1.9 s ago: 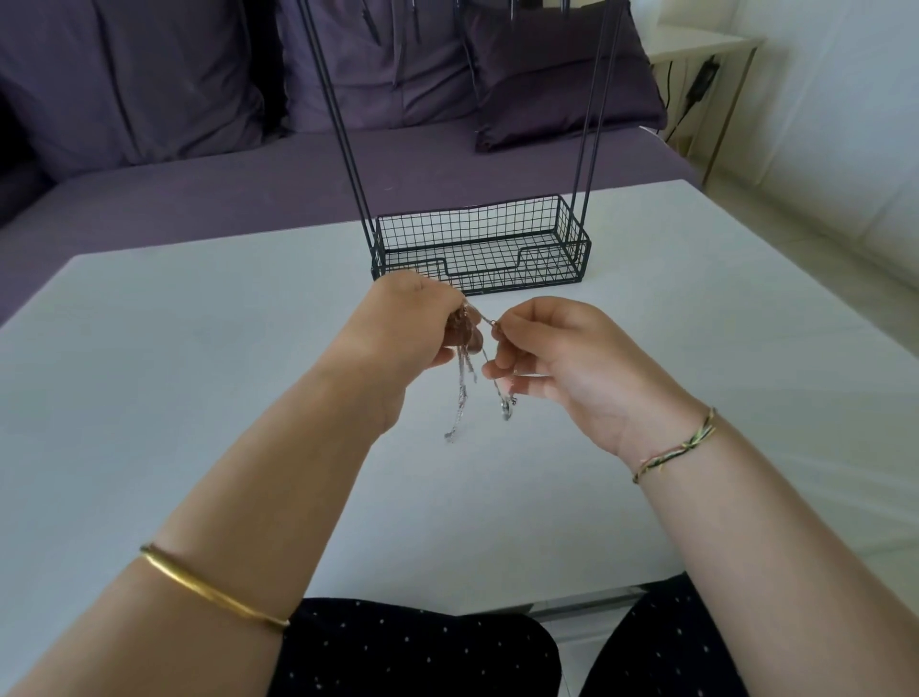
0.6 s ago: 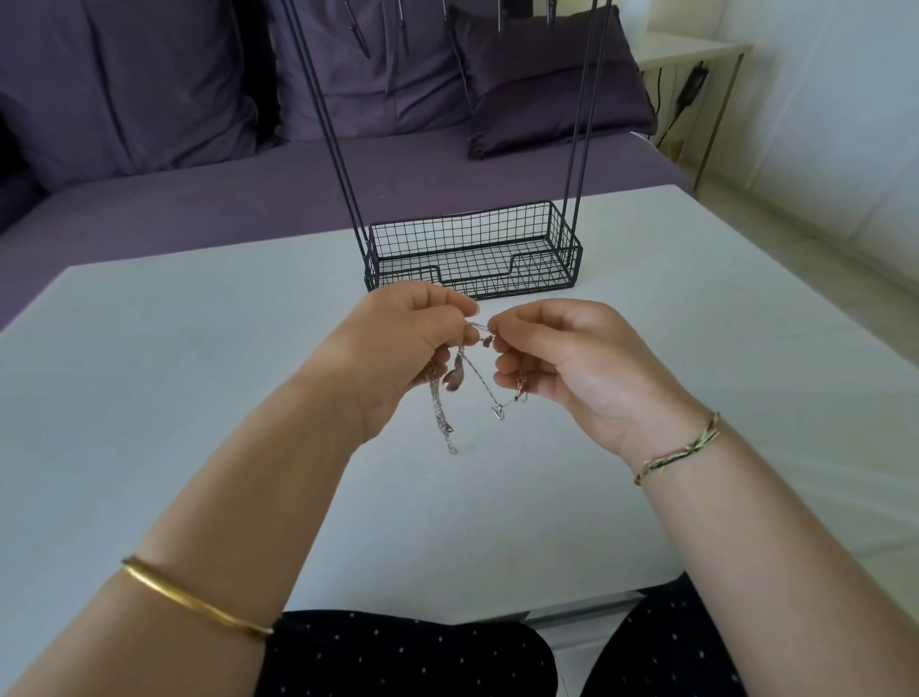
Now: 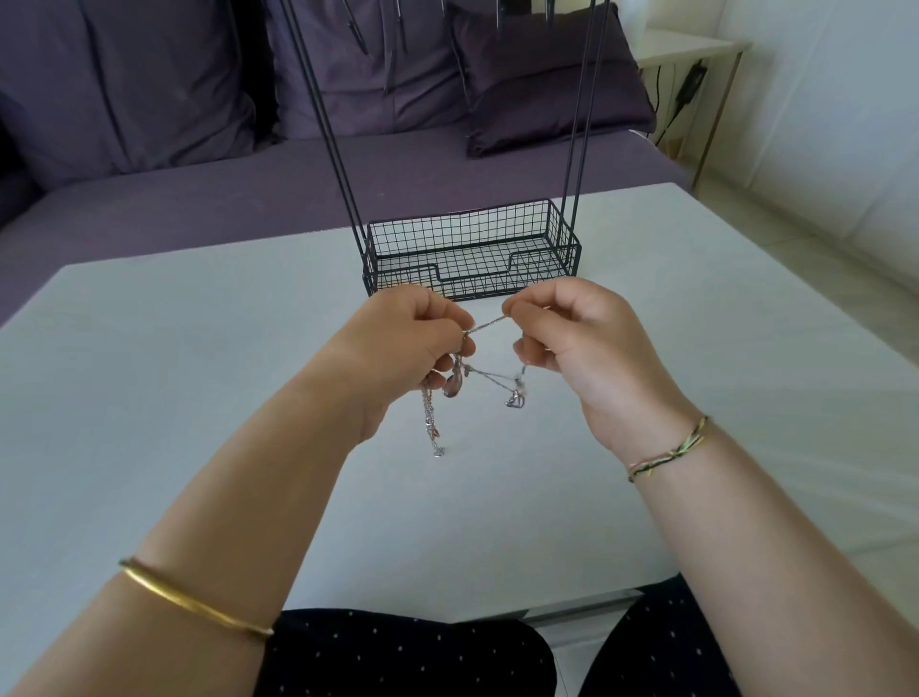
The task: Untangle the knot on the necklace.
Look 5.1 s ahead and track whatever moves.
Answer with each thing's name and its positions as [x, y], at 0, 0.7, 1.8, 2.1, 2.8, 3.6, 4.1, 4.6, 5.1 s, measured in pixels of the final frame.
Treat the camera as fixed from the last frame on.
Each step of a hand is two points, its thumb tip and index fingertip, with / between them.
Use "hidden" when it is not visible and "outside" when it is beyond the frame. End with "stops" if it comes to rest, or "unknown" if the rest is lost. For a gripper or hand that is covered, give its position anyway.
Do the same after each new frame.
tangled silver necklace with pendants: [462, 371] [481, 369] [480, 364] [490, 373] [489, 388] [487, 373] [485, 381] stops
left hand: [451, 344]/[473, 330] [454, 338]/[470, 341] [473, 331]/[485, 325] [474, 325]/[488, 328] [483, 349]/[481, 326] [475, 339]/[475, 313] [479, 348]/[499, 335] [502, 345]/[502, 346] [490, 332]/[484, 327]
right hand: [511, 304]/[505, 308] [554, 332]/[522, 326] [486, 331]/[488, 333] [505, 338]/[497, 348] [497, 352]/[491, 354] [499, 338]/[480, 332] [502, 348]/[511, 350] [514, 331]/[508, 336] [512, 320]/[510, 321]

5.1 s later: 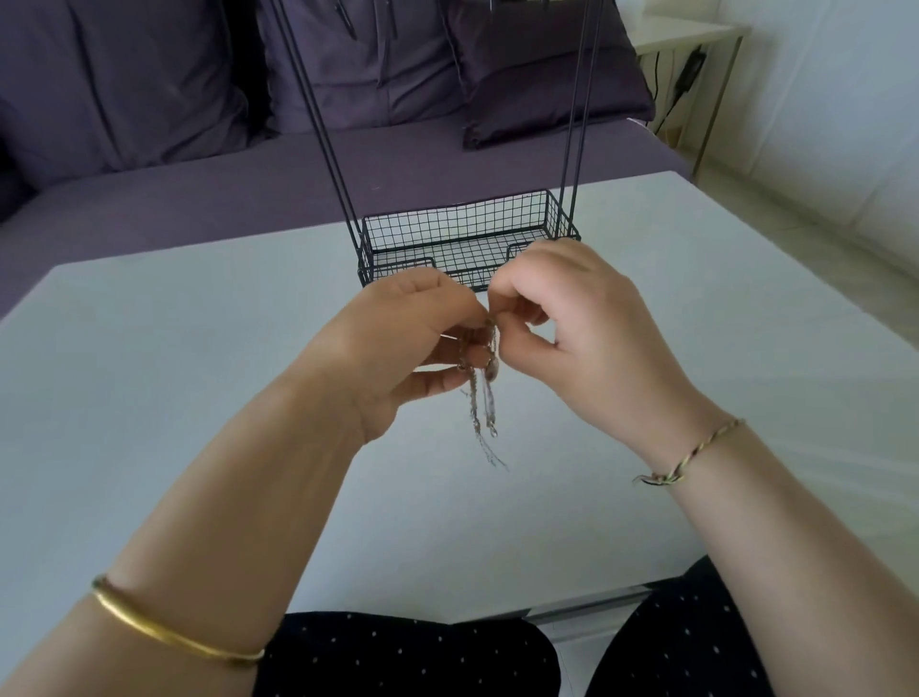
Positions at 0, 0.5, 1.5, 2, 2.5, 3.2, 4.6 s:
tangled silver necklace with pendants: [484, 377] [489, 375] [481, 364] [493, 360] [491, 358] [510, 355] [499, 365]
left hand: [486, 326]/[480, 321] [493, 331]/[490, 331] [493, 315]/[494, 307] [485, 304]/[497, 305] [491, 315]/[503, 319] [497, 304]/[507, 310] [502, 317]/[517, 321]
right hand: [509, 313]/[507, 314] [515, 313]/[511, 315] [498, 313]/[499, 318] [494, 314]/[500, 320] [508, 322]/[506, 326] [523, 309]/[525, 324] [527, 302]/[537, 306]

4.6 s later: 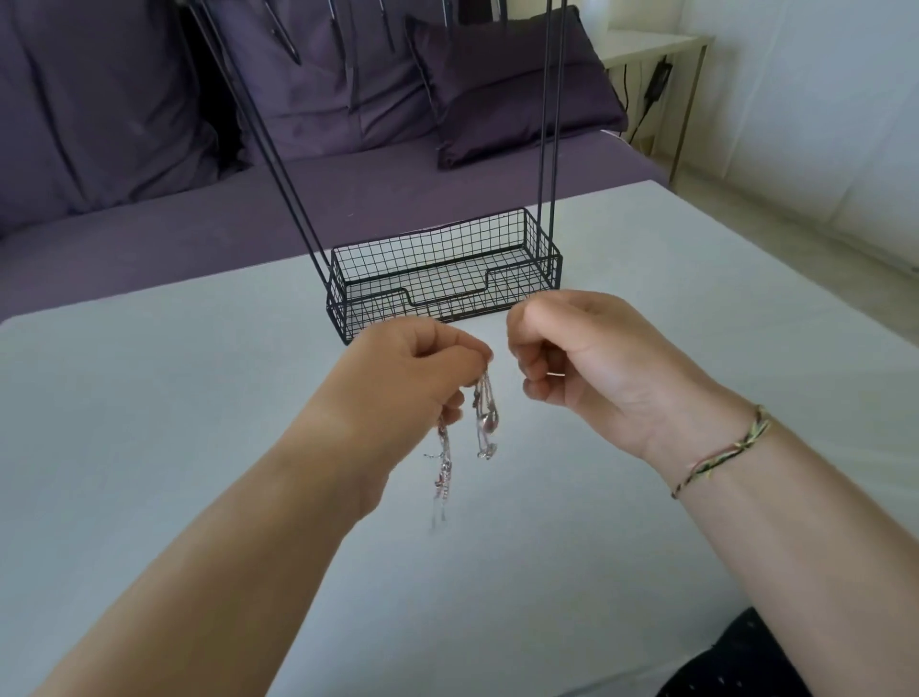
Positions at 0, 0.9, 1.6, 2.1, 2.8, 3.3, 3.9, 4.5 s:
tangled silver necklace with pendants: [480, 414] [458, 399] [480, 407] [488, 409] [477, 403] [477, 417] [493, 422] [495, 446]
left hand: [479, 358]/[496, 363] [448, 331]/[456, 328] [467, 346]/[493, 353] [463, 340]/[478, 351] [445, 353]/[459, 377] [462, 366]/[462, 378] [469, 369]/[485, 375] [481, 374]/[481, 373]
right hand: [507, 340]/[517, 346] [466, 351]/[464, 356] [481, 357]/[491, 367] [482, 349]/[486, 353] [476, 343]/[462, 330] [479, 373]/[470, 379] [498, 369]/[489, 373] [508, 370]/[496, 376]

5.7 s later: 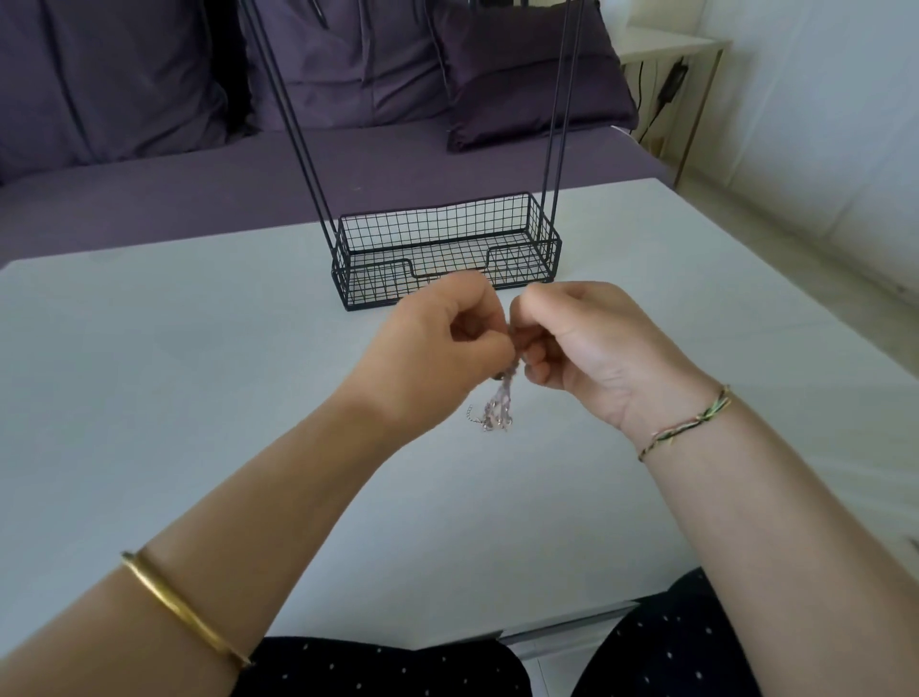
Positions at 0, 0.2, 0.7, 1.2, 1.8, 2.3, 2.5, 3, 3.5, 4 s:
tangled silver necklace with pendants: [503, 392] [495, 392] [481, 377] [482, 372] [491, 366] [480, 370] [484, 370] [472, 378] [492, 384] [504, 391]
left hand: [492, 341]/[495, 344] [475, 326]/[477, 330] [463, 314]/[471, 320] [457, 311]/[447, 314] [460, 326]/[483, 312] [435, 327]/[445, 328] [448, 322]/[449, 322] [451, 331]/[466, 335] [460, 346]/[465, 359] [453, 340]/[480, 342]
right hand: [507, 319]/[518, 329] [516, 316]/[523, 322] [472, 335]/[470, 334] [477, 329]/[482, 335] [495, 315]/[494, 321] [485, 325]/[486, 335] [490, 325]/[488, 331] [485, 328]/[470, 327] [496, 328]/[480, 332] [482, 338]/[467, 339]

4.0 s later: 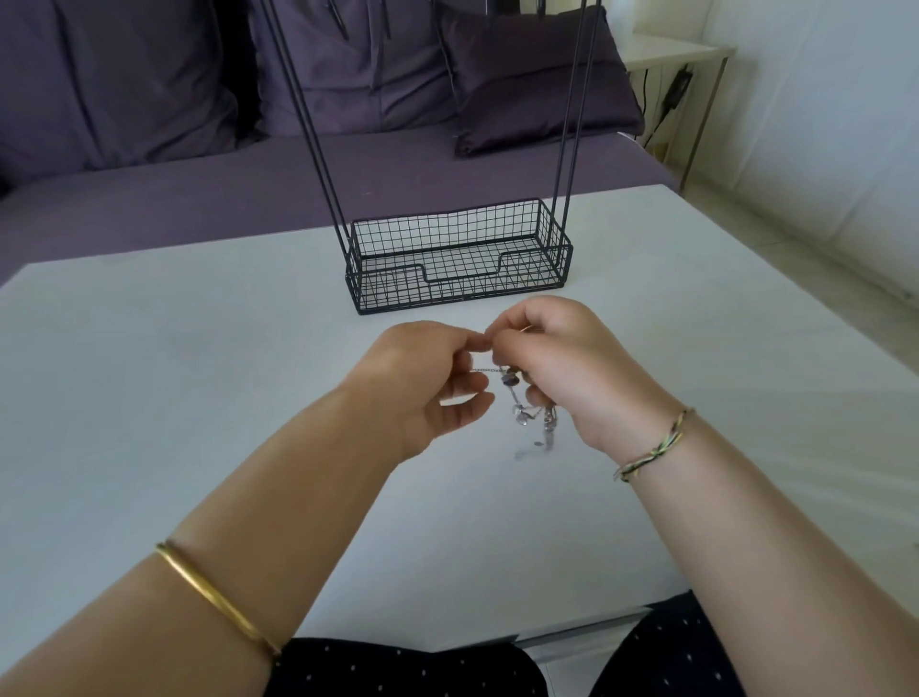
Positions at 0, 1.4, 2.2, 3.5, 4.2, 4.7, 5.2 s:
tangled silver necklace with pendants: [520, 395] [520, 381] [518, 381] [507, 375] [491, 361] [519, 389] [519, 367]
left hand: [469, 344]/[497, 347] [481, 348]/[494, 343] [449, 334]/[470, 325] [473, 325]/[481, 333] [466, 351]/[471, 333] [495, 355]/[501, 339] [478, 343]/[491, 344]
right hand: [499, 342]/[483, 343] [520, 317]/[517, 306] [510, 335]/[511, 313] [492, 334]/[487, 345] [497, 330]/[484, 331] [492, 319]/[487, 329] [523, 287]/[517, 295]

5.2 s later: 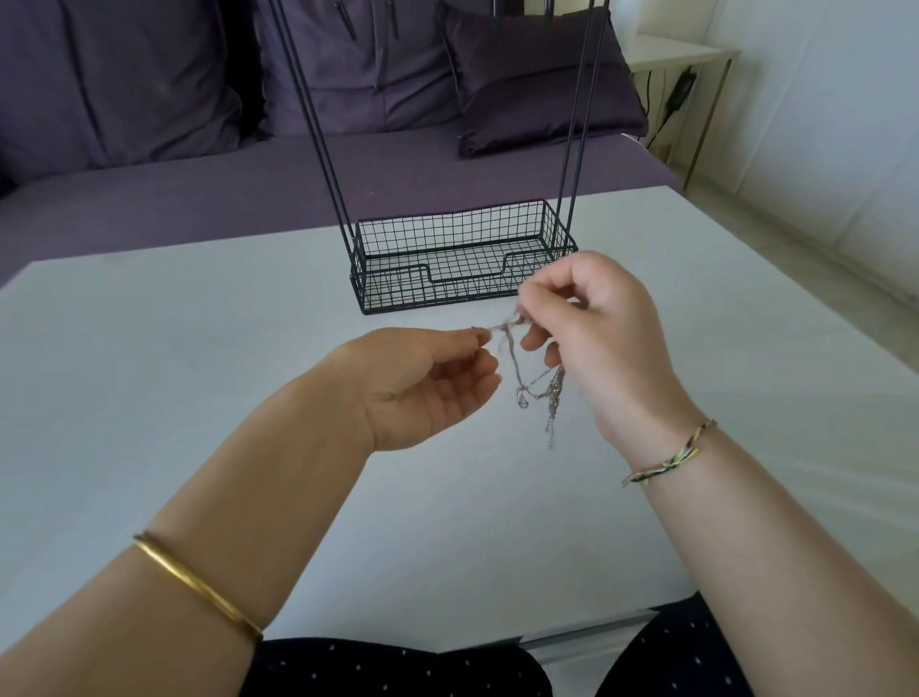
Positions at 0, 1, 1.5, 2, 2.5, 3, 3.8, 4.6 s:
tangled silver necklace with pendants: [526, 368] [534, 348] [533, 362] [489, 352] [494, 362] [508, 379] [439, 321] [487, 330]
left hand: [484, 344]/[497, 345] [473, 319]/[480, 319] [477, 351]/[492, 357] [434, 296]/[446, 290] [437, 337]/[462, 318] [518, 329]/[501, 330] [415, 283]/[408, 295] [435, 327]/[445, 340]
right hand: [530, 288]/[524, 296] [539, 273]/[551, 267] [529, 289]/[546, 267] [506, 343]/[487, 320] [506, 298]/[498, 296] [491, 296]/[505, 311] [502, 328]/[499, 338] [579, 273]/[588, 312]

